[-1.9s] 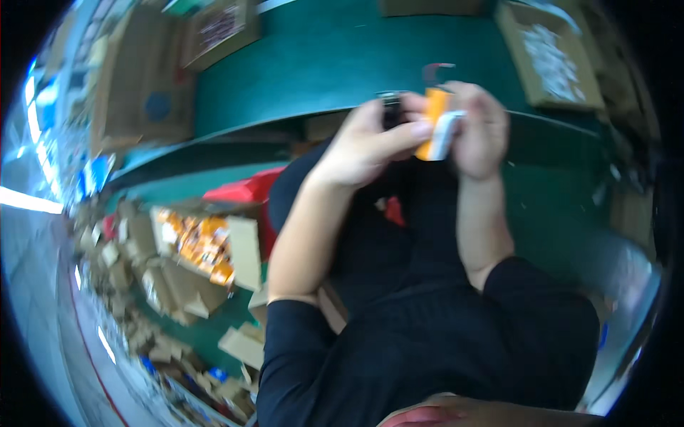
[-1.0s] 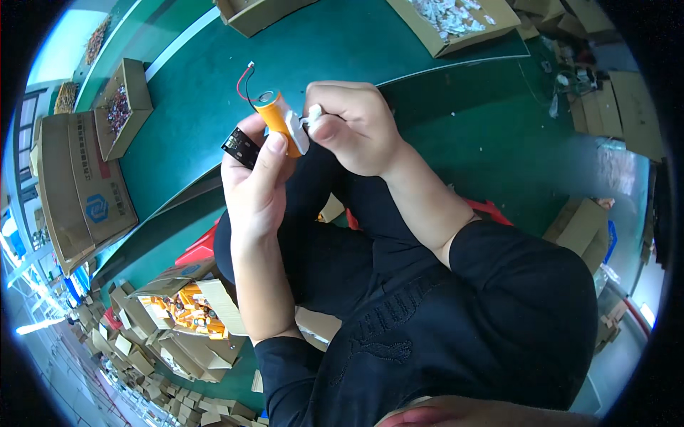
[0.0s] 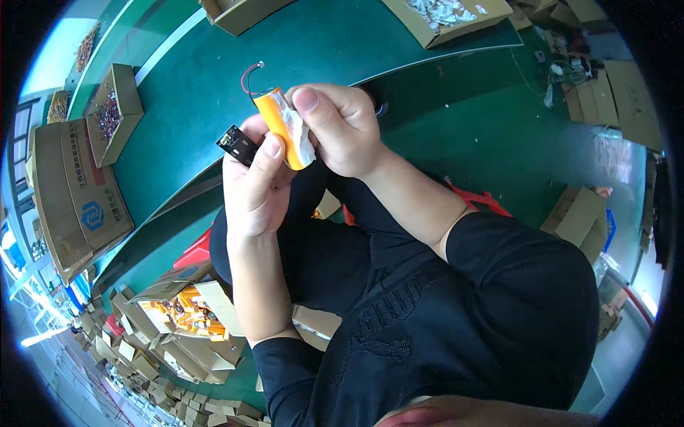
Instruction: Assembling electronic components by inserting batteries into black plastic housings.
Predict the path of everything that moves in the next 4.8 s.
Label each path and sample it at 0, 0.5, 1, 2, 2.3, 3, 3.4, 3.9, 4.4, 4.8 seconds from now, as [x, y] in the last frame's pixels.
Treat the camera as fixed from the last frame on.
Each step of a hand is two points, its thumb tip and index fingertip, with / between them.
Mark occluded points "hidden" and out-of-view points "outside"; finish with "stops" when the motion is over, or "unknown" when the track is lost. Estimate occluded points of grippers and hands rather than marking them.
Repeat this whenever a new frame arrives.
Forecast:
orange cylindrical battery with wire lead: [284, 129] [284, 128] [287, 121] [252, 128] [251, 128] [226, 143] [237, 139] [240, 140] [259, 142] [279, 139]
black circuit board: [238, 145] [240, 150] [241, 144] [216, 156] [213, 151] [190, 169] [199, 165] [201, 164] [217, 160] [234, 160]
strip of white adhesive tape: [298, 135] [299, 115] [307, 125] [288, 129] [312, 101] [377, 36] outside hidden hidden hidden
left hand: [272, 140]/[278, 117] [276, 137]/[271, 115] [273, 130]/[271, 107] [245, 131]/[235, 119] [238, 129]/[235, 118] [200, 152]/[199, 126] [212, 140]/[213, 117] [224, 146]/[218, 123] [244, 141]/[231, 118] [275, 149]/[249, 121]
right hand: [292, 101]/[308, 142] [276, 115]/[306, 136] [301, 88]/[311, 128] [265, 139]/[305, 133] [262, 135]/[292, 131] [371, 27]/[355, 26] outside outside [598, 51]/[370, 7] [407, 28]/[278, 25]

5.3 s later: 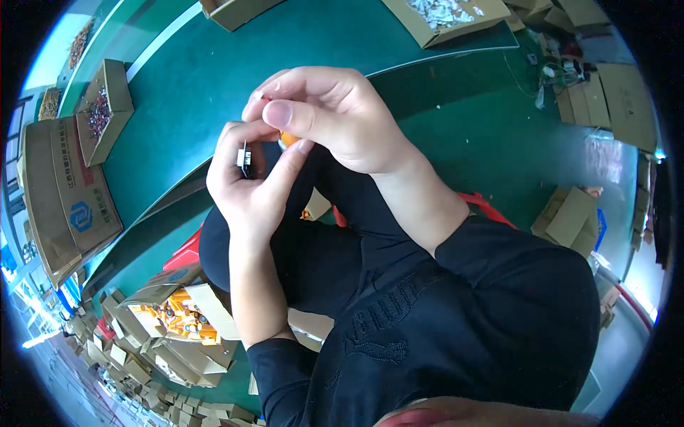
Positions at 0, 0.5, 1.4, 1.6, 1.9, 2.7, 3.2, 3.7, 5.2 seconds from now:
orange cylindrical battery with wire lead: [289, 137] [304, 135] [331, 132] [331, 132] [331, 132] [330, 131] [322, 118] [329, 122] hidden
black circuit board: [246, 161] [214, 167] [249, 156] [246, 157] [245, 154] [252, 149] [244, 136] [245, 140] hidden
left hand: [307, 147]/[274, 132] [192, 158]/[247, 118] [223, 137]/[274, 104] [224, 138]/[274, 107] [222, 138]/[272, 108] [237, 135]/[268, 123] [240, 134]/[260, 115] [266, 154]/[246, 123] [154, 133]/[133, 123]
right hand: [269, 118]/[250, 115] [290, 120]/[272, 121] [285, 149]/[294, 155] [284, 148]/[294, 151] [286, 150]/[298, 154] [297, 144]/[310, 151] [284, 142]/[288, 141] [287, 137]/[287, 132] [202, 161]/[201, 158]

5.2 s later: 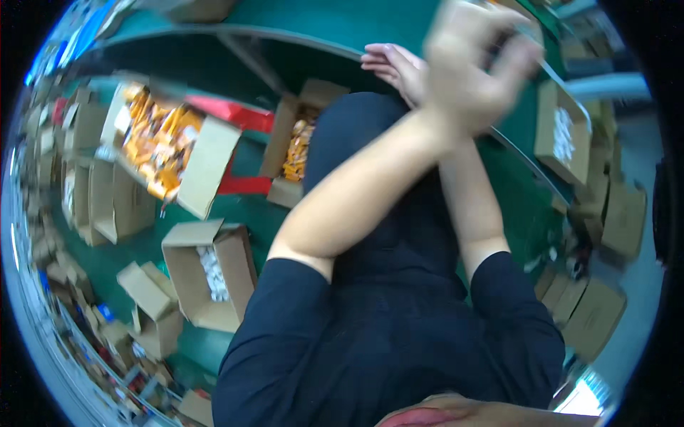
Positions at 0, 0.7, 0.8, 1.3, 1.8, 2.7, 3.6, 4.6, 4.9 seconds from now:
left hand: [520, 45]/[508, 24] [532, 98]/[532, 71] [559, 241]/[574, 195] [554, 310]/[564, 286] [561, 199]/[565, 210] [545, 174]/[544, 182] [496, 114]/[540, 84] unknown
right hand: [375, 57]/[359, 55] [486, 306]/[565, 180] [467, 325]/[562, 206] [440, 389]/[538, 289] [476, 354]/[546, 203] [533, 265]/[544, 166] [579, 217]/[548, 118] [493, 137]/[501, 105] [499, 122]/[482, 93]

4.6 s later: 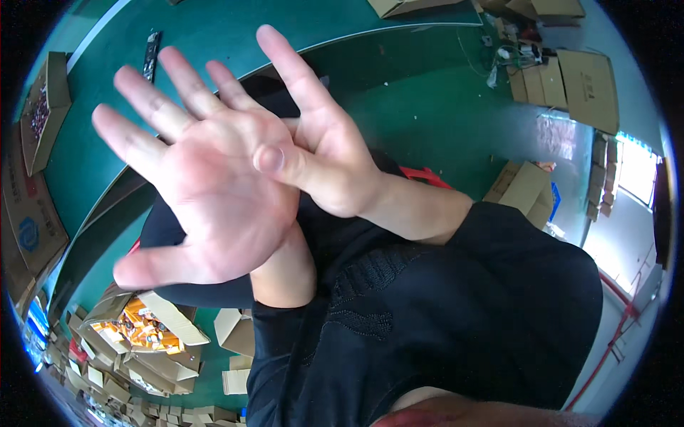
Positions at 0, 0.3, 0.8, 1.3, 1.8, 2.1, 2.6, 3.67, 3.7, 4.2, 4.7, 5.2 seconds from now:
right hand: [245, 157]/[255, 47] [243, 109]/[228, 58] [270, 180]/[275, 57] [323, 74]/[317, 46] [375, 123]/[378, 63] [395, 92]/[394, 67] [422, 97]/[398, 89] [518, 112]/[380, 33] [515, 112]/[377, 35] [484, 119]/[367, 41] [479, 135]/[375, 54] unknown

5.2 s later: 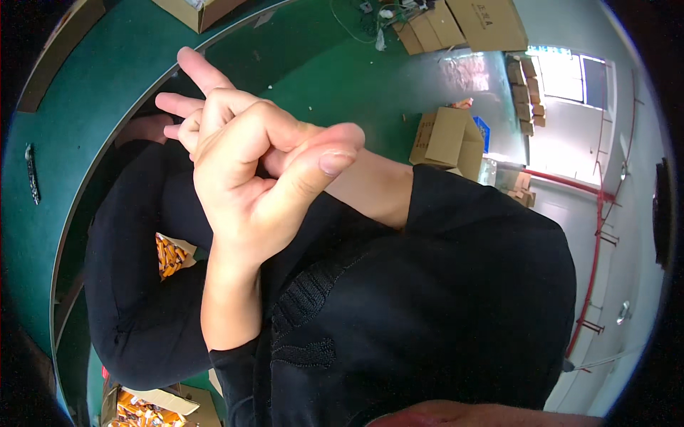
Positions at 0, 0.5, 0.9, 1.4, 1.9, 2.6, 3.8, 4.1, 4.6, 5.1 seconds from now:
left hand: [315, 148]/[315, 133] [310, 132]/[318, 132] [306, 122]/[311, 113] [254, 95]/[289, 121] [267, 97]/[304, 109] [195, 83]/[244, 120] [274, 129]/[227, 88] [278, 133]/[234, 104] [250, 142]/[247, 133] [76, 133]/[60, 113]

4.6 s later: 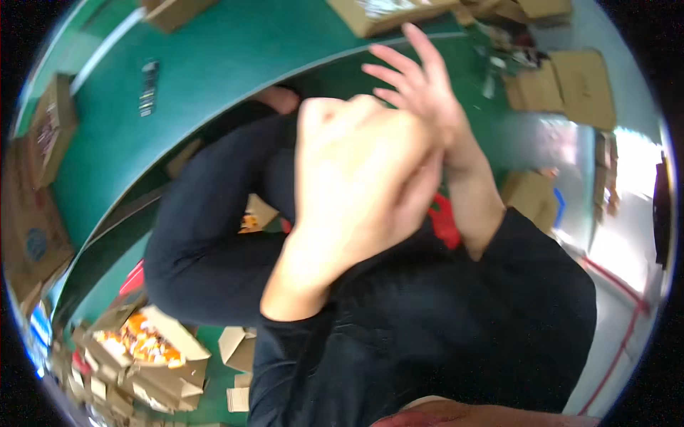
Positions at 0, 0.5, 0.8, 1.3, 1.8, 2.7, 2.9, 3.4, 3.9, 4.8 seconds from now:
black circuit board: [149, 89] [149, 89] [149, 89] hidden hidden [120, 97] [150, 149] [109, 174] [118, 163] [141, 171]
orange cylindrical battery with wire lead: hidden hidden hidden hidden hidden [214, 136] [206, 128] [195, 122] [214, 116] [235, 177]
left hand: [418, 151]/[431, 145] [255, 69]/[244, 42] [156, 91]/[139, 76] [162, 60]/[157, 62] unknown
right hand: [433, 124]/[405, 30] [343, 77]/[314, 44] [281, 114]/[262, 88] outside unknown

